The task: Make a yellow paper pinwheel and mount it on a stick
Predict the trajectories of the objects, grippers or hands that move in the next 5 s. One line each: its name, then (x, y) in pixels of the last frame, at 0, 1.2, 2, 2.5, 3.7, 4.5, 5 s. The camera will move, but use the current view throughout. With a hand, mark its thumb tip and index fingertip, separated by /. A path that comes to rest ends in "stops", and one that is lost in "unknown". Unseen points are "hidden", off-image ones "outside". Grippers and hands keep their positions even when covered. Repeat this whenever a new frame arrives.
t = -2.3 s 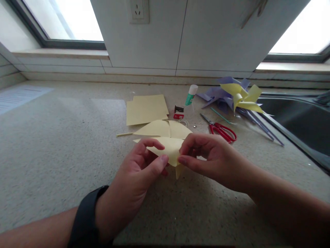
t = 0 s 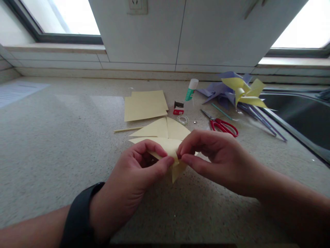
yellow paper square with diagonal cuts: (168, 138) (167, 139) (165, 138) (158, 135) stops
red-handled scissors: (217, 123) (217, 123) (220, 127) hidden (210, 173) stops
left hand: (174, 158)/(163, 159) (172, 156)/(162, 156) (168, 151)/(159, 152) (164, 146)/(155, 147) (165, 146)/(156, 148) (167, 148)/(157, 147) (166, 148)/(157, 147)
right hand: (181, 160)/(182, 160) (189, 138)/(193, 143) (223, 134)/(238, 139) unknown

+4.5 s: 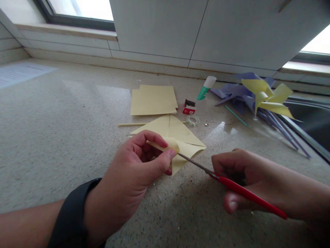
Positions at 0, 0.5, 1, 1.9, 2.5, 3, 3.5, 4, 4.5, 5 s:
red-handled scissors: (227, 183) (228, 183) (228, 183) (226, 182) (227, 183) (227, 183) (227, 183) (227, 183) (225, 182) (208, 182)
left hand: (178, 151)/(167, 148) (178, 151)/(167, 148) (178, 151)/(167, 148) (178, 152)/(167, 150) (178, 151)/(167, 149) (179, 151)/(168, 150) (179, 151)/(168, 150) (179, 151)/(168, 150) (180, 151)/(168, 150) (174, 142)/(161, 144)
right hand: (218, 212)/(233, 192) (218, 212)/(234, 193) (218, 213)/(234, 192) (217, 209)/(235, 191) (215, 208)/(234, 192) (218, 210)/(236, 193) (218, 210)/(236, 193) (216, 209)/(236, 191) (215, 207)/(236, 190) (193, 195)/(216, 194)

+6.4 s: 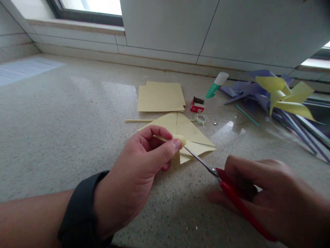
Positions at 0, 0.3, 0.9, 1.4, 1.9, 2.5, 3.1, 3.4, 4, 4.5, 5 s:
yellow paper square with diagonal cuts: (177, 134) (178, 136) (178, 138) (179, 138) (182, 138) (188, 130) (191, 129) (190, 129) (190, 126) (187, 135) (186, 133)
red-handled scissors: (225, 185) (242, 190) (247, 188) (249, 189) (261, 184) (255, 147) (246, 151) (251, 151) (252, 153) (291, 132) (255, 139)
left hand: (185, 141)/(172, 142) (188, 145)/(177, 145) (191, 151)/(180, 151) (191, 150)/(178, 150) (190, 149)/(180, 151) (199, 151)/(182, 150) (204, 154)/(185, 153) (205, 156)/(186, 154) (209, 161)/(189, 159) (200, 151)/(183, 152) (206, 164)/(184, 153)
right hand: (209, 195)/(237, 198) (229, 217)/(249, 198) (236, 217)/(253, 198) (238, 216)/(254, 197) (256, 204)/(261, 193) (202, 166)/(221, 160) (202, 164)/(222, 159) (206, 164)/(221, 160) (204, 172)/(230, 163) (235, 147)/(258, 157) (222, 145)/(242, 153)

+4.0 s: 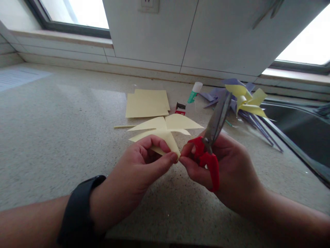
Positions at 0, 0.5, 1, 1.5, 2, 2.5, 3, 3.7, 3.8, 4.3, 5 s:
yellow paper square with diagonal cuts: (166, 129) (164, 136) (164, 135) (162, 134) (164, 133) (165, 133) (166, 132) (167, 119) (166, 121) (163, 124) (160, 118)
red-handled scissors: (208, 146) (229, 129) (213, 136) (201, 148) (206, 148) (211, 130) (218, 125) (237, 123) (235, 126) (211, 138) (208, 152)
left hand: (179, 155)/(167, 155) (174, 148)/(163, 150) (179, 158)/(163, 151) (180, 160)/(164, 151) (181, 160)/(165, 151) (171, 159)/(161, 144) (168, 161)/(161, 144) (152, 133)/(135, 104) (149, 130)/(150, 109) (181, 156)/(184, 142) (171, 147)/(175, 160)
right hand: (177, 164)/(194, 155) (198, 142)/(212, 148) (192, 142)/(206, 147) (177, 160)/(195, 156) (180, 159)/(197, 155) (196, 134)/(204, 139) (198, 133)/(209, 132) (205, 132)/(216, 132) (201, 136)/(214, 136) (187, 149)/(197, 145) (185, 168)/(196, 156)

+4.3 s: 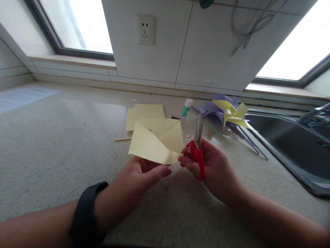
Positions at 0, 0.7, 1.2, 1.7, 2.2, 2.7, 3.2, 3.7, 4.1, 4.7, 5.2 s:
yellow paper square with diagonal cuts: (157, 138) (155, 133) (156, 133) (148, 141) (153, 144) (156, 145) (157, 145) (157, 145) (159, 145) (161, 146) (157, 145)
red-handled scissors: (197, 149) (194, 161) (189, 154) (186, 156) (186, 154) (186, 156) (185, 155) (184, 155) (183, 159) (182, 162) (196, 162)
left hand: (172, 165)/(175, 153) (164, 158)/(169, 169) (167, 160)/(162, 182) (173, 165)/(170, 172) (173, 164)/(173, 173) (173, 166)/(173, 182) (170, 160)/(168, 179) (172, 161)/(167, 187) (171, 161)/(165, 177) (173, 168)/(169, 176) (167, 161)/(161, 172)
right hand: (178, 159)/(186, 155) (176, 176)/(185, 165) (173, 172)/(184, 161) (169, 172)/(183, 162) (170, 171)/(182, 162) (171, 172)/(183, 162) (170, 176)/(181, 164) (169, 176)/(181, 164) (169, 178)/(181, 165) (170, 183)/(180, 169) (184, 178)/(189, 175)

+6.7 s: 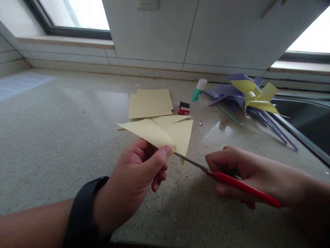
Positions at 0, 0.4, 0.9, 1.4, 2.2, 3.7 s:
yellow paper square with diagonal cuts: (162, 130) (162, 130) (162, 130) (163, 130) (161, 129) (155, 130)
left hand: (173, 146)/(163, 155) (173, 147)/(164, 156) (172, 146)/(164, 156) (172, 146)/(164, 156) (174, 149)/(167, 158) (173, 147)/(165, 162)
right hand: (212, 199)/(230, 187) (211, 198)/(228, 187) (210, 197)/(229, 188) (211, 199)/(227, 187) (210, 199)/(228, 186) (207, 195)/(224, 187)

